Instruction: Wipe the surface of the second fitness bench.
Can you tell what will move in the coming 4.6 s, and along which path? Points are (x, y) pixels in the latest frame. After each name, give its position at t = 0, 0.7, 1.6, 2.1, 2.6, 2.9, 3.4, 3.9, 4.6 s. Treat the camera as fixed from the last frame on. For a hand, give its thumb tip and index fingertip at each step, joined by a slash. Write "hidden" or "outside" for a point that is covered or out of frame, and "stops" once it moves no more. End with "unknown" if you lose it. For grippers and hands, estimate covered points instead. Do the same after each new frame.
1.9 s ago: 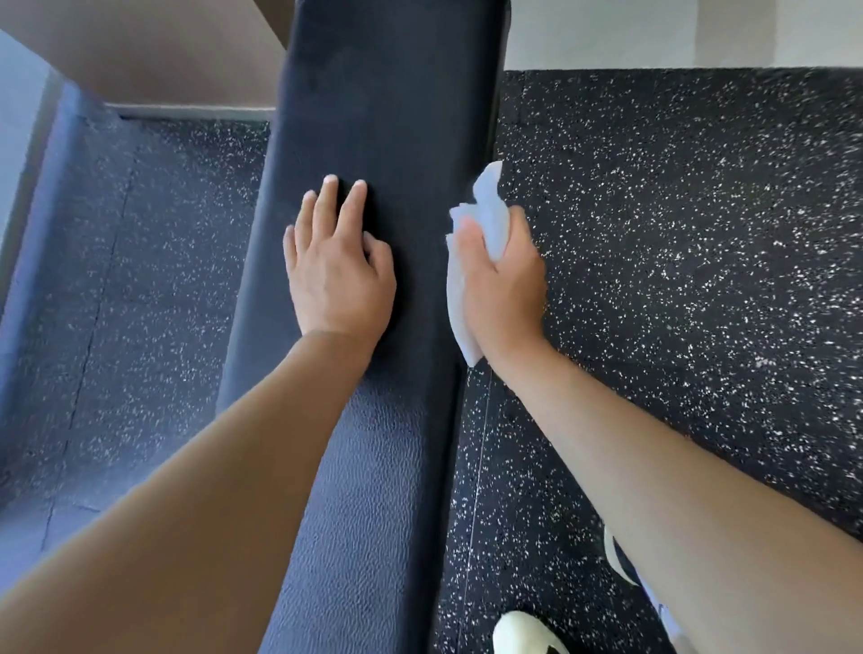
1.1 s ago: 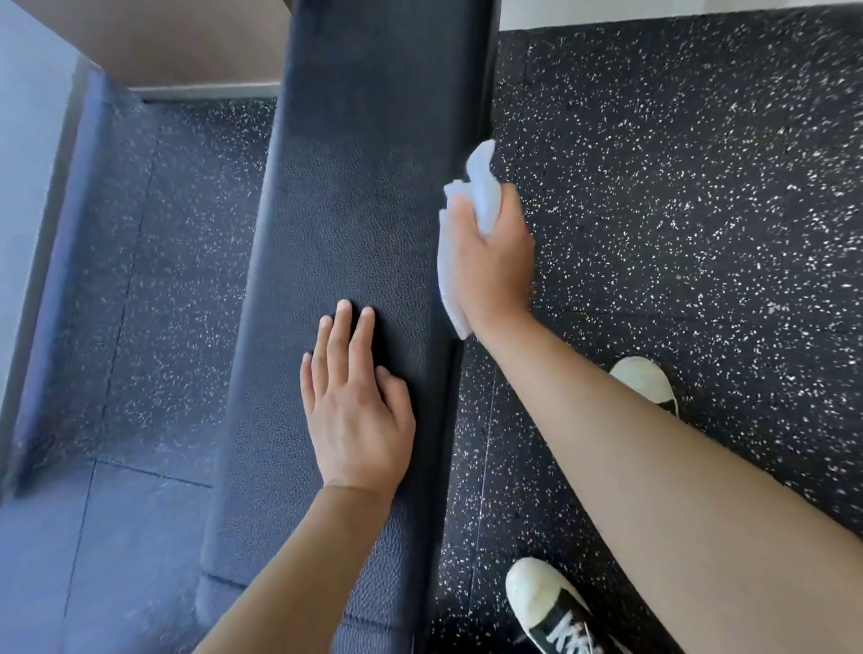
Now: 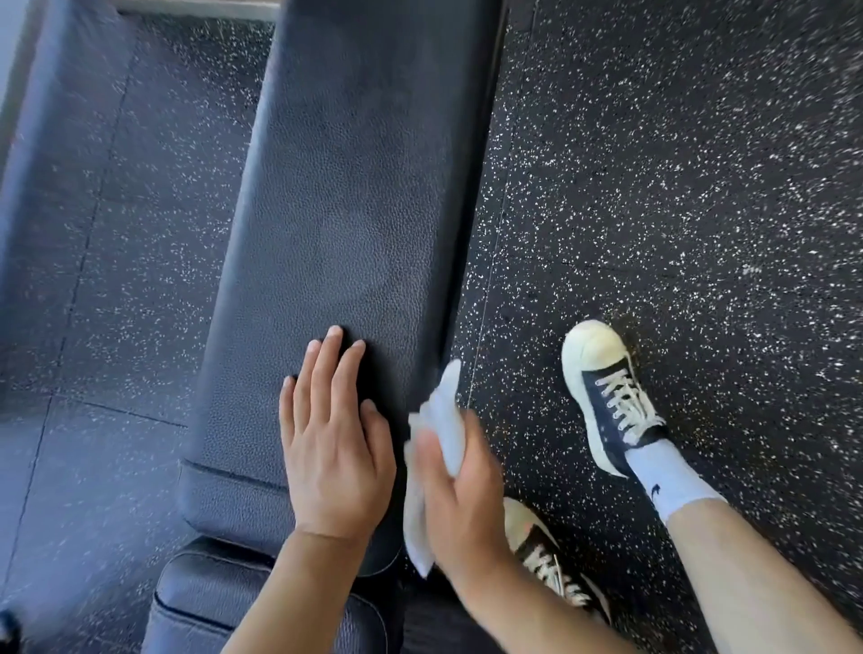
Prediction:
white cleaning wipe: (433, 461) (285, 324) (304, 339) (262, 213) (220, 291) (208, 373) (199, 382) (208, 433) (214, 345)
left hand: (362, 403)/(351, 344) (274, 421)/(226, 387) (276, 416)/(233, 392) (276, 417)/(236, 390) (214, 516)/(192, 508) (220, 523)/(201, 520) (203, 543)/(206, 524) (161, 473)/(208, 463) (202, 409)/(219, 403)
right hand: (422, 428)/(422, 422) (259, 331)/(269, 313) (314, 357)/(303, 332) (248, 215)/(250, 195) (207, 298)/(170, 285) (170, 380)/(207, 358) (169, 406)/(207, 377) (179, 448)/(202, 424) (195, 369)/(218, 351)

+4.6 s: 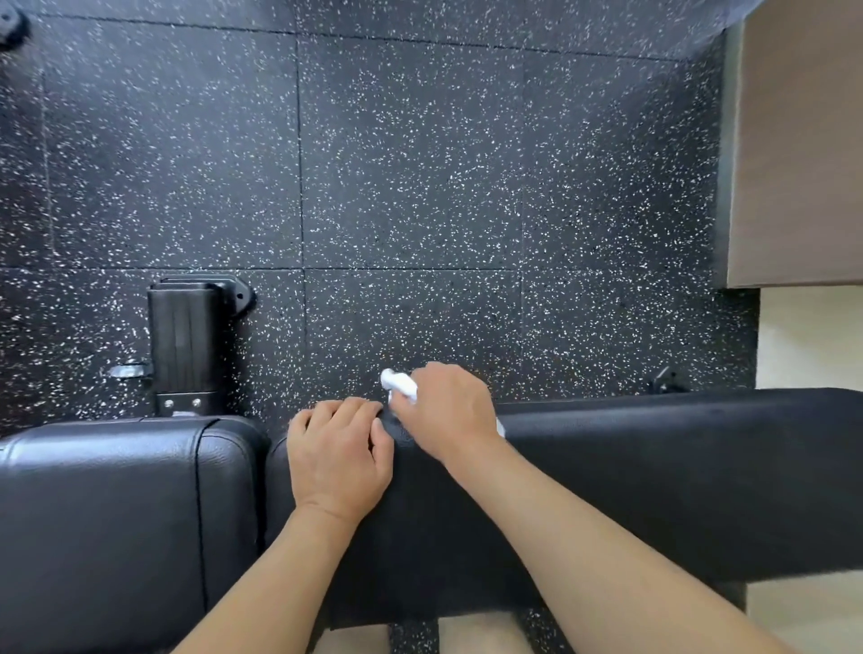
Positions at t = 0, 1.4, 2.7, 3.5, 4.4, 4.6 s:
white cleaning wipe: (425, 403) (535, 414) (782, 387) (833, 386) outside outside
left hand: (369, 419)/(373, 410) (522, 418)/(504, 431) (597, 416)/(578, 400) (599, 417)/(574, 398) (747, 406)/(709, 400) (813, 404)/(778, 415)
right hand: (399, 388)/(420, 405) (522, 388)/(539, 403) (755, 372)/(792, 397) (822, 362)/(843, 391) outside outside

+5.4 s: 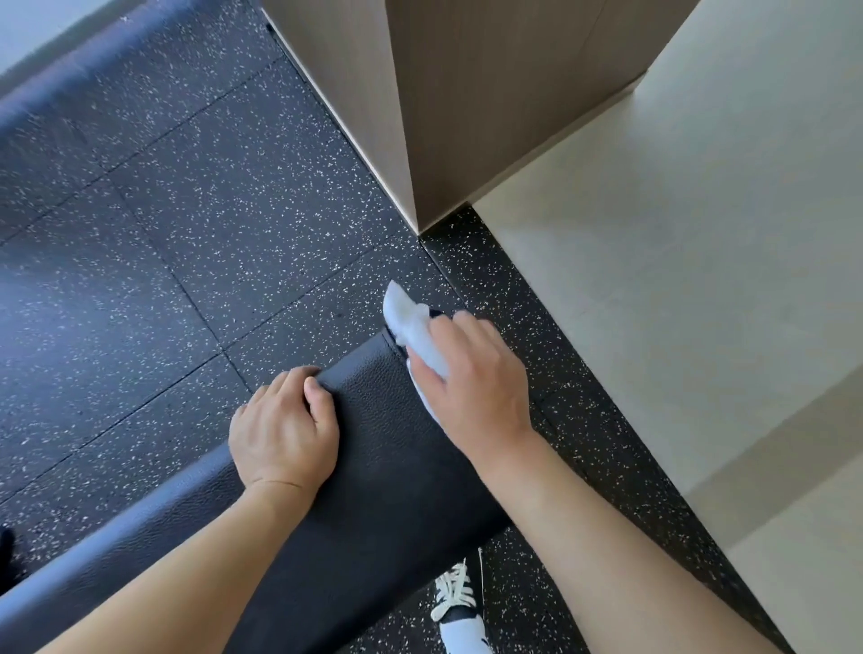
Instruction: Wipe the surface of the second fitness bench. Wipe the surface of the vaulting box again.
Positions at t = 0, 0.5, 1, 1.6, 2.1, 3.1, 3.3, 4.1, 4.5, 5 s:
white cleaning wipe: (419, 344) (405, 466) hidden hidden hidden hidden hidden hidden hidden hidden
left hand: (307, 383)/(320, 383) (303, 403)/(287, 373) outside unknown
right hand: (420, 348)/(439, 346) (388, 451)/(430, 459) unknown

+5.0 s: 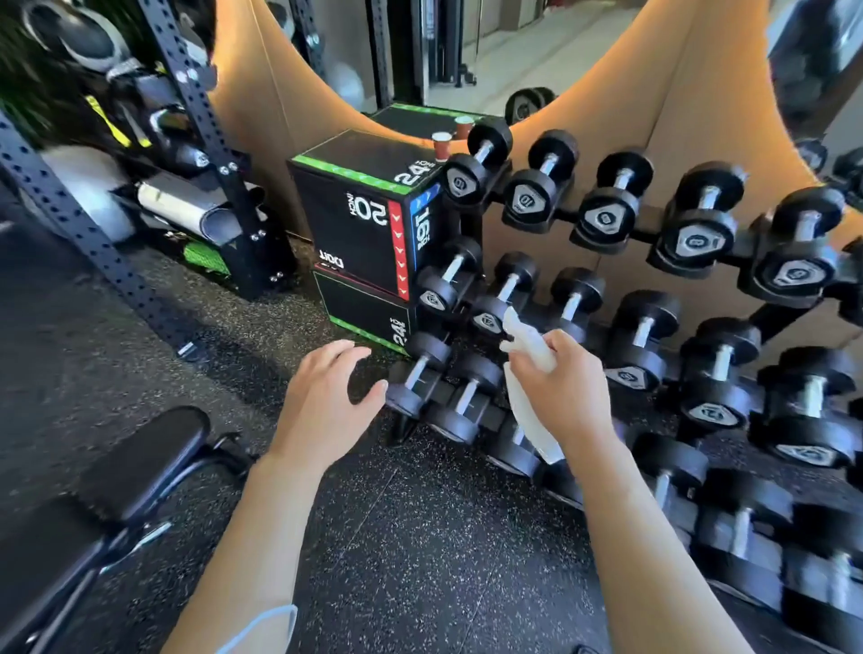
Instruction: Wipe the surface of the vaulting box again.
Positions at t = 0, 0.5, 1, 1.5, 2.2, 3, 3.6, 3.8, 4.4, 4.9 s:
white cleaning wipe: (530, 378) (381, 300) (260, 250) (293, 206) (345, 165) (297, 129) (337, 128) (353, 132) (366, 145) (362, 158)
left hand: (380, 380)/(366, 349) (261, 311)/(254, 289) (160, 264)/(157, 248) (205, 214)/(200, 201) (270, 162)/(266, 152) (250, 120)/(251, 111) (292, 111)/(294, 105) (312, 111)/(313, 104) (335, 124)/(340, 118) (337, 137)/(345, 135)
right hand: (521, 353)/(544, 370) (373, 280)/(389, 292) (250, 232)/(267, 239) (284, 190)/(299, 198) (337, 151)/(350, 159) (293, 118)/(302, 122) (334, 119)/(341, 124) (350, 125)/(356, 128) (367, 139)/(372, 143) (362, 155)/(367, 156)

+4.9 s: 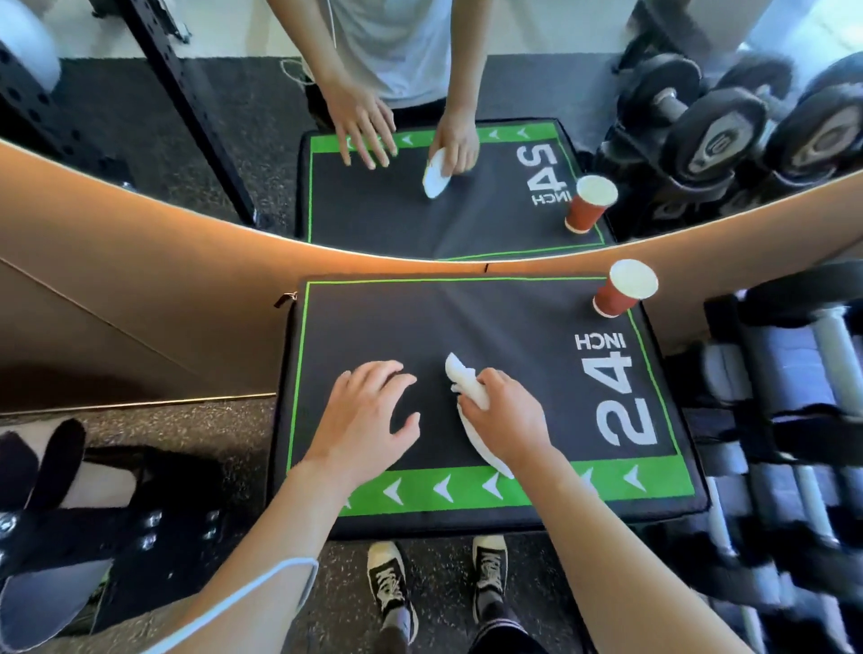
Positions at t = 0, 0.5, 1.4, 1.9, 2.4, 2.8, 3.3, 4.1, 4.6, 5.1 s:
white cleaning wipe: (475, 407) (482, 411) (488, 407) (486, 417) (491, 413) (479, 408) (481, 407) (472, 406) (442, 396) (374, 352)
left hand: (413, 415)/(409, 382) (452, 428)/(446, 397) (459, 423)/(450, 429) (472, 411)/(455, 392) (452, 409)/(444, 404) (436, 427)/(422, 431) (468, 407)/(476, 382) (472, 437)/(458, 383) (426, 419)/(418, 372) (359, 377)/(349, 336)
right hand: (465, 395)/(482, 395) (480, 403)/(497, 396) (520, 406)/(530, 410) (506, 410)/(517, 404) (535, 400)/(540, 398) (512, 362)/(502, 359) (519, 410)/(527, 384) (490, 434)/(500, 380) (460, 431)/(464, 366) (394, 381)/(395, 322)

